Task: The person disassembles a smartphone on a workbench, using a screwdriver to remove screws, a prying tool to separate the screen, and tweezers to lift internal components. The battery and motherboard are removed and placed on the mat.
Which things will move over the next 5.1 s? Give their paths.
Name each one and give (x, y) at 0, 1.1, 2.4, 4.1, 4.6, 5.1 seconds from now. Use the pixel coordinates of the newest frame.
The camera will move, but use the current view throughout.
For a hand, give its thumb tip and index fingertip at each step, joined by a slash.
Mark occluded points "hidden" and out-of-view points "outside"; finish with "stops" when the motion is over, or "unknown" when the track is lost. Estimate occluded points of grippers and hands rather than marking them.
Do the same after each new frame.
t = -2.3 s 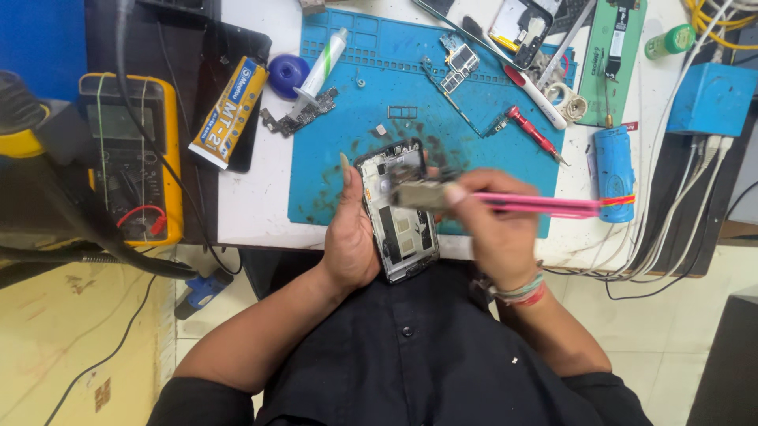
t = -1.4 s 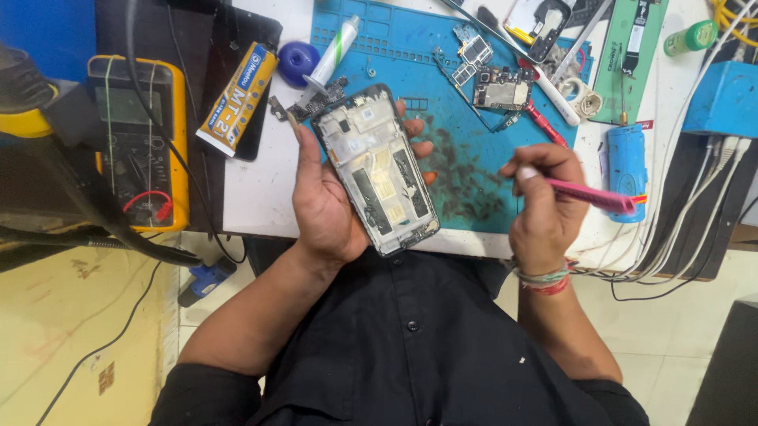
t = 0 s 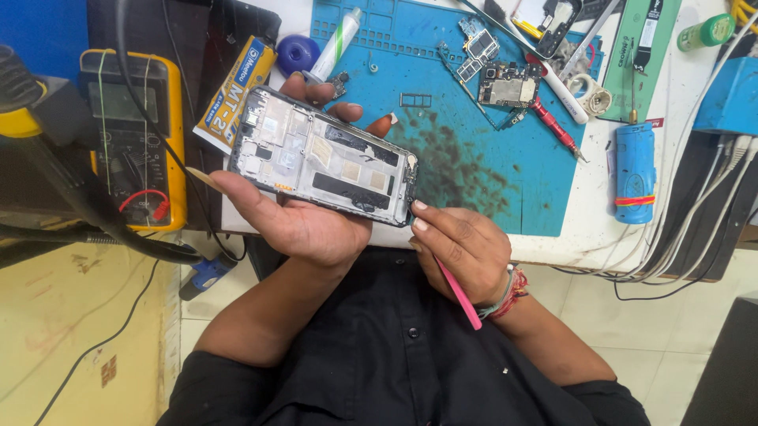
opened smartphone frame: (323, 157) (338, 170) (345, 165) (396, 224) (429, 247) (430, 251)
pink utility knife: (450, 282) (459, 272) (510, 192) (463, 145) stops
metal tweezers: (589, 39) (589, 39) (589, 39) (589, 39) (589, 39) (567, 134)
left hand: (205, 180)/(300, 90) (238, 202)/(304, 112) (223, 145)/(355, 100) (403, 187)/(421, 174) (426, 209)/(450, 199) (425, 211)/(449, 205)
right hand: (415, 230)/(418, 221) (431, 218)/(432, 208) (468, 202)/(456, 192) (538, 143)/(542, 110) unknown

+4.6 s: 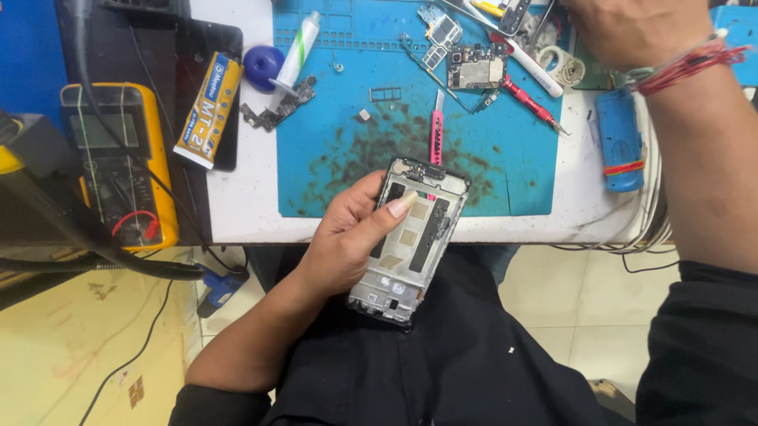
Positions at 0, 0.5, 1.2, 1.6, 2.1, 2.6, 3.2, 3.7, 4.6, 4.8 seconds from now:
opened smartphone frame: (407, 241) (408, 245) (422, 246) (421, 250) (418, 255) (417, 257) (420, 255) (420, 249) (425, 252) (431, 254)
metal tweezers: (542, 21) (533, 117) (523, 228) (515, 230) (508, 234) (503, 229) (505, 237) (500, 246) (571, 237) (570, 238)
left hand: (401, 204)/(424, 191) (399, 206)/(423, 198) (417, 208)/(440, 198) (417, 207)/(440, 200) (416, 211)/(440, 206) (415, 212)/(439, 209) (420, 214)/(441, 209) (421, 213)/(441, 205) (413, 220)/(437, 208) (420, 230)/(445, 212)

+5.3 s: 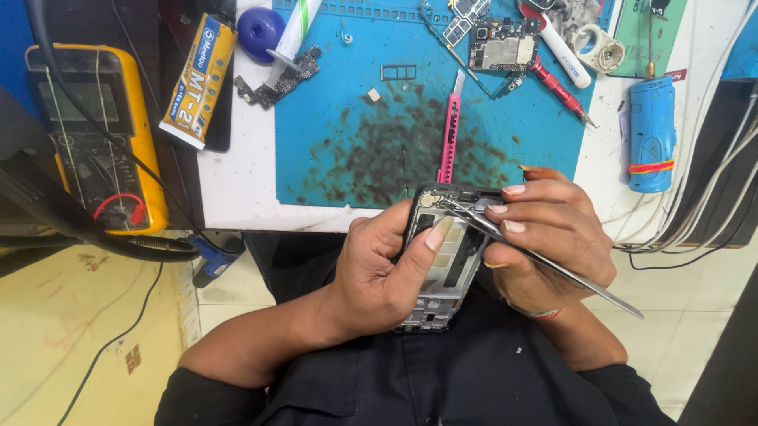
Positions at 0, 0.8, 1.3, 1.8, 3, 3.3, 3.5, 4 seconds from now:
opened smartphone frame: (447, 258) (451, 262) (436, 252) (435, 182) (438, 181) (431, 178) (441, 183) (453, 192)
metal tweezers: (545, 260) (602, 230) (579, 217) (532, 299) (515, 313) (500, 309) (494, 306) (551, 314)
left hand: (439, 232)/(463, 212) (438, 237)/(465, 218) (378, 208)/(475, 176) (439, 264)/(388, 176) (432, 271)/(383, 181) (434, 264)/(374, 179) (440, 275)/(387, 187) (458, 283)/(401, 192)
right hand: (484, 260)/(512, 225) (586, 244)/(587, 200) (545, 218)/(556, 190) (475, 281)/(493, 260) (447, 283)/(461, 275) (432, 281)/(453, 271) (427, 278)/(448, 265) (475, 286)/(496, 272)

